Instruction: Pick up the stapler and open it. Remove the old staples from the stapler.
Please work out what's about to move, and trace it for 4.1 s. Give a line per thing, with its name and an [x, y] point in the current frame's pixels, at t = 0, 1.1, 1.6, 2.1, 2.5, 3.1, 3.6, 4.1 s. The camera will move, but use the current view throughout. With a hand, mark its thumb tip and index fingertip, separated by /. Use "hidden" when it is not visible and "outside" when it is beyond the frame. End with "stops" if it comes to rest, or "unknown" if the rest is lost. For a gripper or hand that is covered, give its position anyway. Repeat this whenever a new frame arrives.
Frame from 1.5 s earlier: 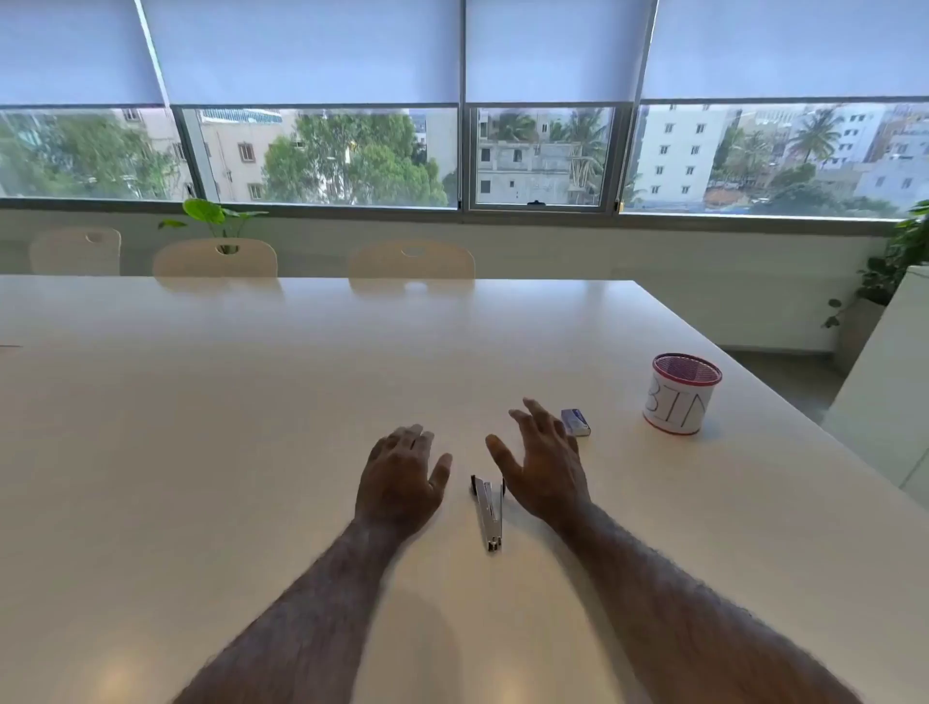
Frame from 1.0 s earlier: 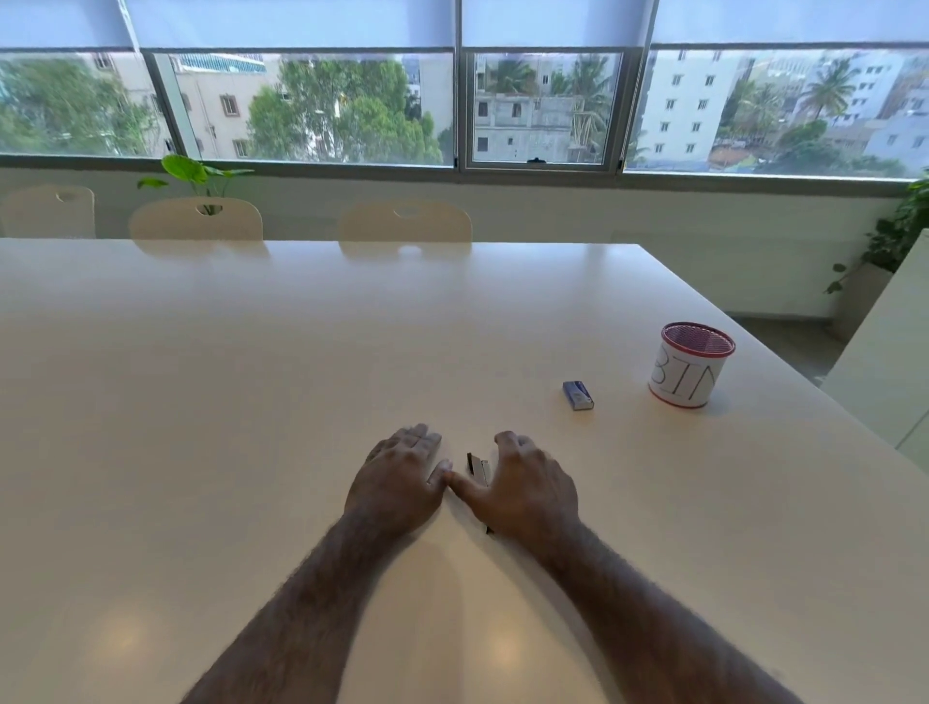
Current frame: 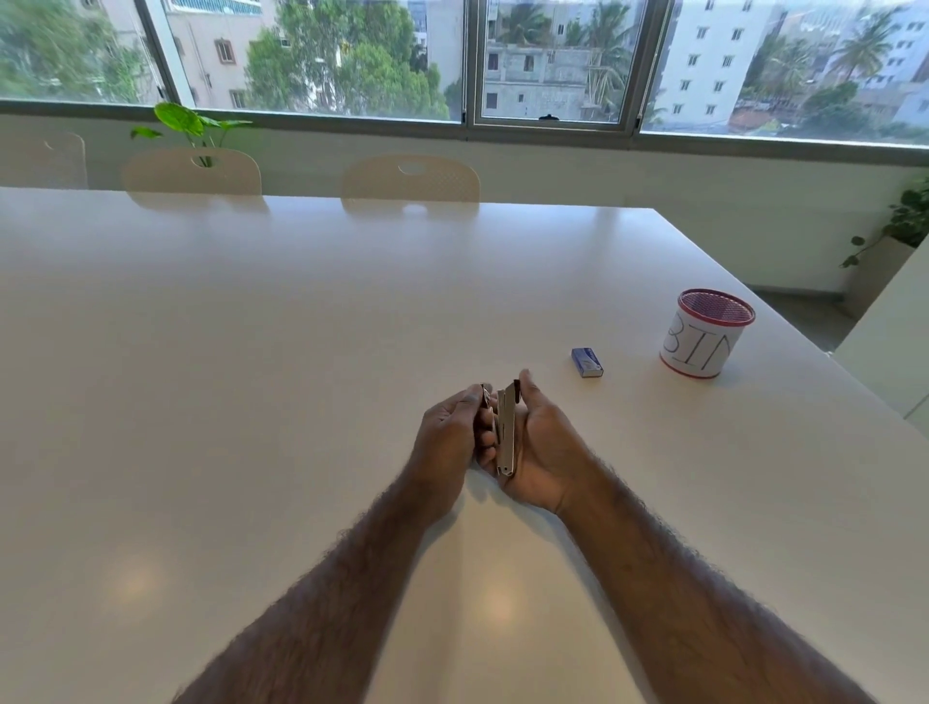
metal stapler: [505, 428] [511, 425] [493, 416] [475, 407] [482, 405] [457, 407] [444, 443] [468, 462]
left hand: [478, 386]/[500, 405] [479, 379]/[507, 395] [477, 384]/[502, 385] [460, 380]/[489, 394] [471, 379]/[499, 391] [437, 367]/[481, 376] [434, 373]/[473, 379] [457, 379]/[491, 396]
right hand: [519, 368]/[476, 406] [519, 369]/[473, 399] [494, 367]/[466, 393] [521, 365]/[498, 393] [517, 367]/[499, 393] [440, 422]/[466, 419] [415, 492]/[448, 465] [479, 407]/[478, 397]

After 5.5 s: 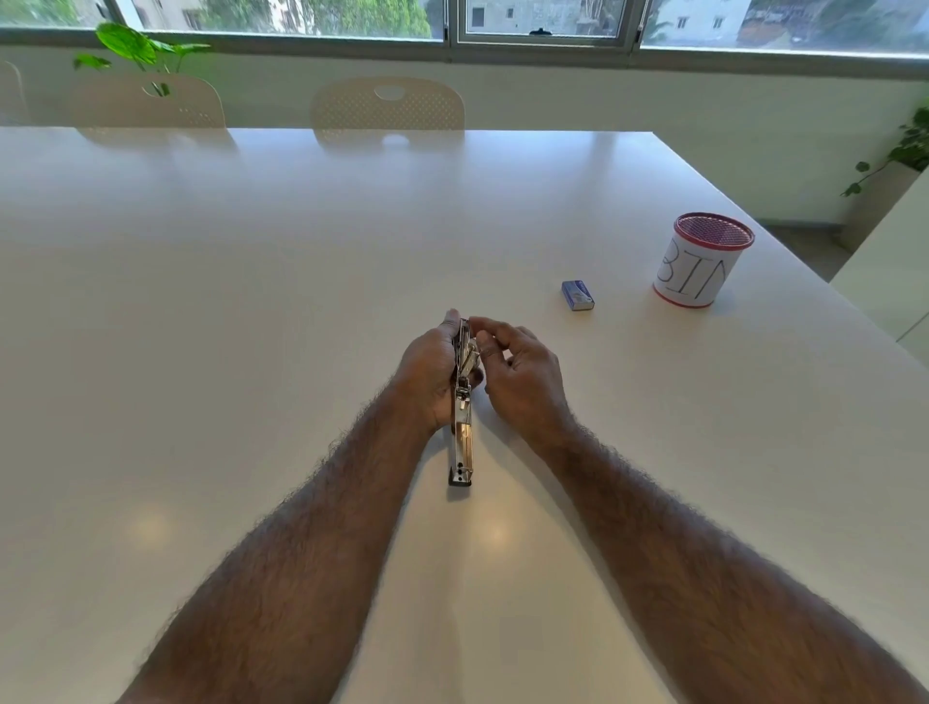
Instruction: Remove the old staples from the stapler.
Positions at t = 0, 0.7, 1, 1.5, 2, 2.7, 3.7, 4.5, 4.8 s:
metal stapler: [462, 399] [464, 400] [480, 400] [473, 393] [485, 378] [451, 382] [438, 365] [410, 356] [422, 358]
left hand: [457, 314]/[478, 334] [454, 312]/[485, 334] [472, 309]/[491, 335] [519, 309]/[505, 333] [523, 302]/[502, 315] [449, 305]/[474, 333] [370, 323]/[388, 315] [357, 364]/[353, 332] [423, 338]/[423, 325]
right hand: [485, 333]/[473, 314] [475, 352]/[463, 331] [498, 361]/[481, 345] [487, 384]/[476, 385] [475, 385]/[454, 390] [419, 410]/[421, 401] [459, 387]/[467, 380] [494, 325]/[492, 316] [555, 341]/[547, 340]

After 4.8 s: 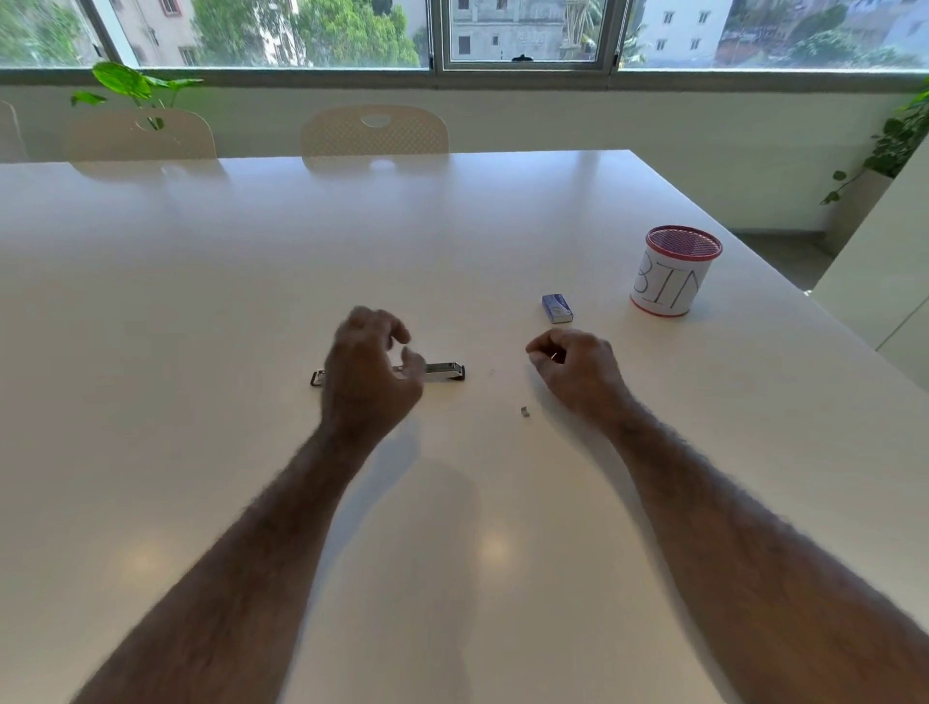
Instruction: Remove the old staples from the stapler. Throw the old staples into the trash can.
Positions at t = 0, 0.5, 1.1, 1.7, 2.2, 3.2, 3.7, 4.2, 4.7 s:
small clump of old staples: [524, 412] [524, 412] [522, 404] [526, 390] hidden hidden hidden hidden hidden
left hand: [403, 355]/[403, 342] [478, 379]/[492, 354] [498, 363]/[501, 358] [497, 381]/[499, 380] [482, 376]/[492, 376] [490, 385]/[486, 390] [478, 393]/[482, 383] [465, 381]/[467, 379] [465, 388]/[468, 381]
right hand: [535, 353]/[528, 352] [522, 382]/[509, 380] [520, 408]/[512, 398] [524, 392]/[527, 392] [527, 388]/[528, 388] [524, 385]/[527, 385] [514, 388]/[519, 388] [499, 377]/[498, 375] [488, 385]/[486, 385]

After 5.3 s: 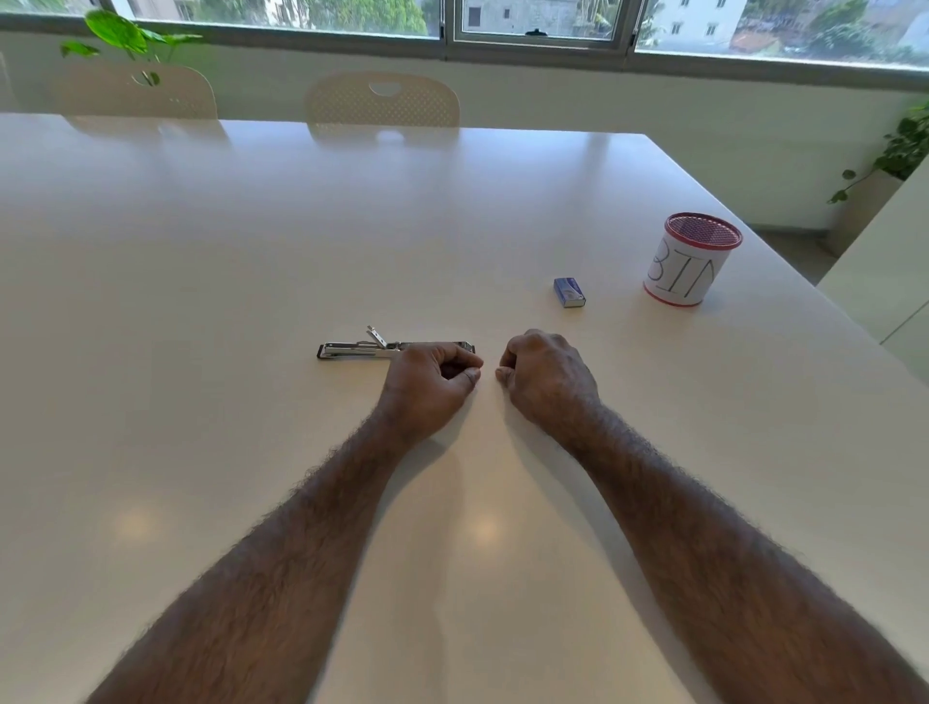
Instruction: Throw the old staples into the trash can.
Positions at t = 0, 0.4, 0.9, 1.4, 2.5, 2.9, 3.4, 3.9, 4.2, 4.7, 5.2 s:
small clump of old staples: hidden [500, 375] [479, 378] [479, 377] [479, 377] [479, 377] hidden hidden hidden hidden hidden
left hand: [475, 369]/[480, 361] [482, 378]/[497, 371] [473, 372]/[480, 363] [474, 371]/[483, 364] [477, 373]/[483, 361] [477, 372]/[485, 362] [478, 373]/[492, 364] [513, 364]/[517, 360] [603, 333]/[607, 340] [717, 188]/[717, 186] [706, 219]/[708, 214]
right hand: [499, 363]/[506, 362] [504, 363]/[510, 366] [526, 363]/[523, 363] [516, 365]/[516, 357] [538, 361]/[526, 366] [521, 371]/[507, 365] [517, 371]/[514, 373] [531, 359]/[533, 360] [663, 288]/[667, 288] [759, 198]/[752, 202] [737, 213]/[726, 217]

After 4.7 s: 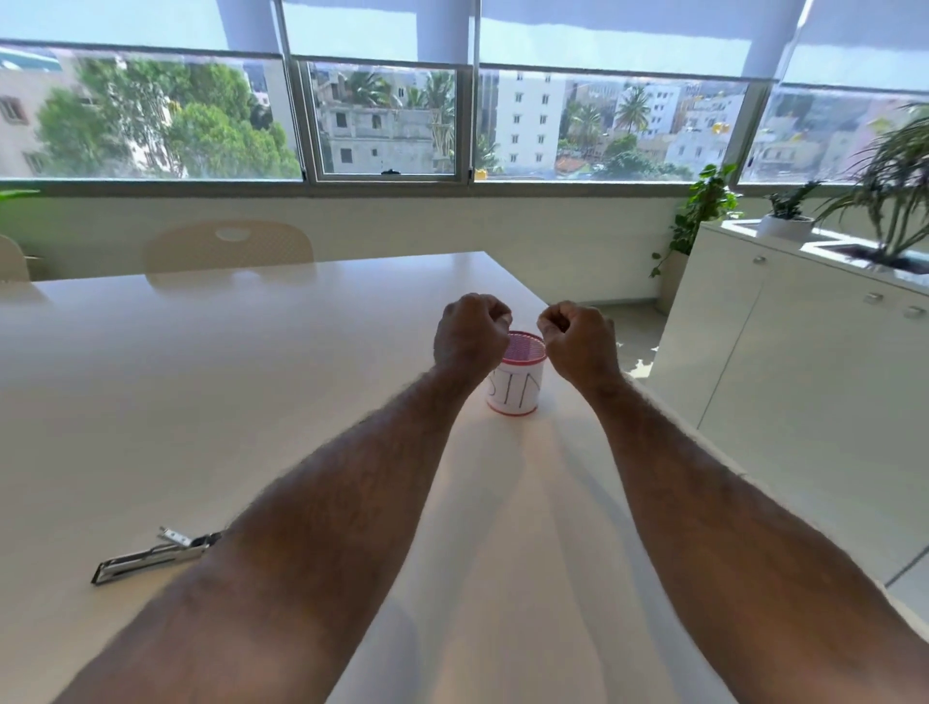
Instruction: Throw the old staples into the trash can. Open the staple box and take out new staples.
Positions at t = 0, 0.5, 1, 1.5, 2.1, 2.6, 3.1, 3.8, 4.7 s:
small blue staple box: [412, 423] [412, 423] [412, 423] [416, 431] [411, 457] [399, 485] stops
left hand: [507, 319]/[508, 315] [512, 341]/[515, 335] [431, 350]/[437, 344] [403, 439]/[422, 413] [408, 468]/[406, 453] [394, 496]/[392, 475] stops
right hand: [544, 321]/[542, 323] [537, 331]/[531, 334] [490, 342]/[486, 344] [412, 428]/[428, 412] [431, 461]/[423, 436] [435, 477]/[432, 461] [420, 465]/[436, 464] [411, 465]/[436, 459] [423, 473]/[420, 462]

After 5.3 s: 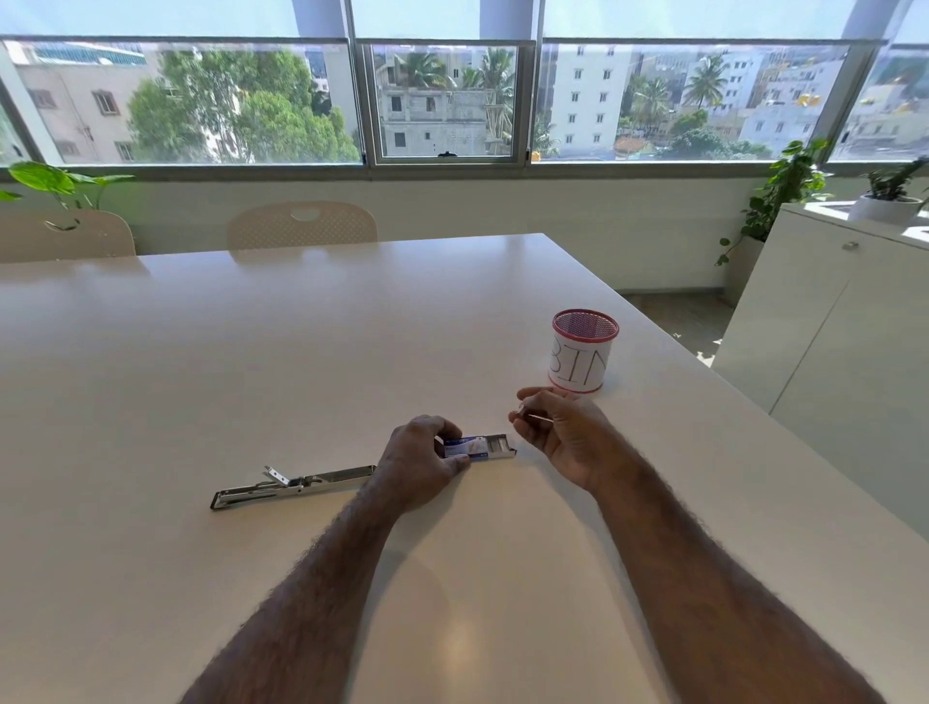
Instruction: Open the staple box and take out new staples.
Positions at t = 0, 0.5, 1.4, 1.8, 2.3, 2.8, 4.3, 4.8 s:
strip of new staples: [539, 418] hidden hidden [485, 430] [485, 430] [490, 423] hidden hidden
right hand: [523, 406]/[520, 397] [488, 421]/[489, 420] [481, 438]/[484, 414] [508, 401]/[506, 394] [485, 420]/[497, 411] [480, 430]/[487, 417] [503, 434]/[509, 431] [507, 444]/[513, 452]

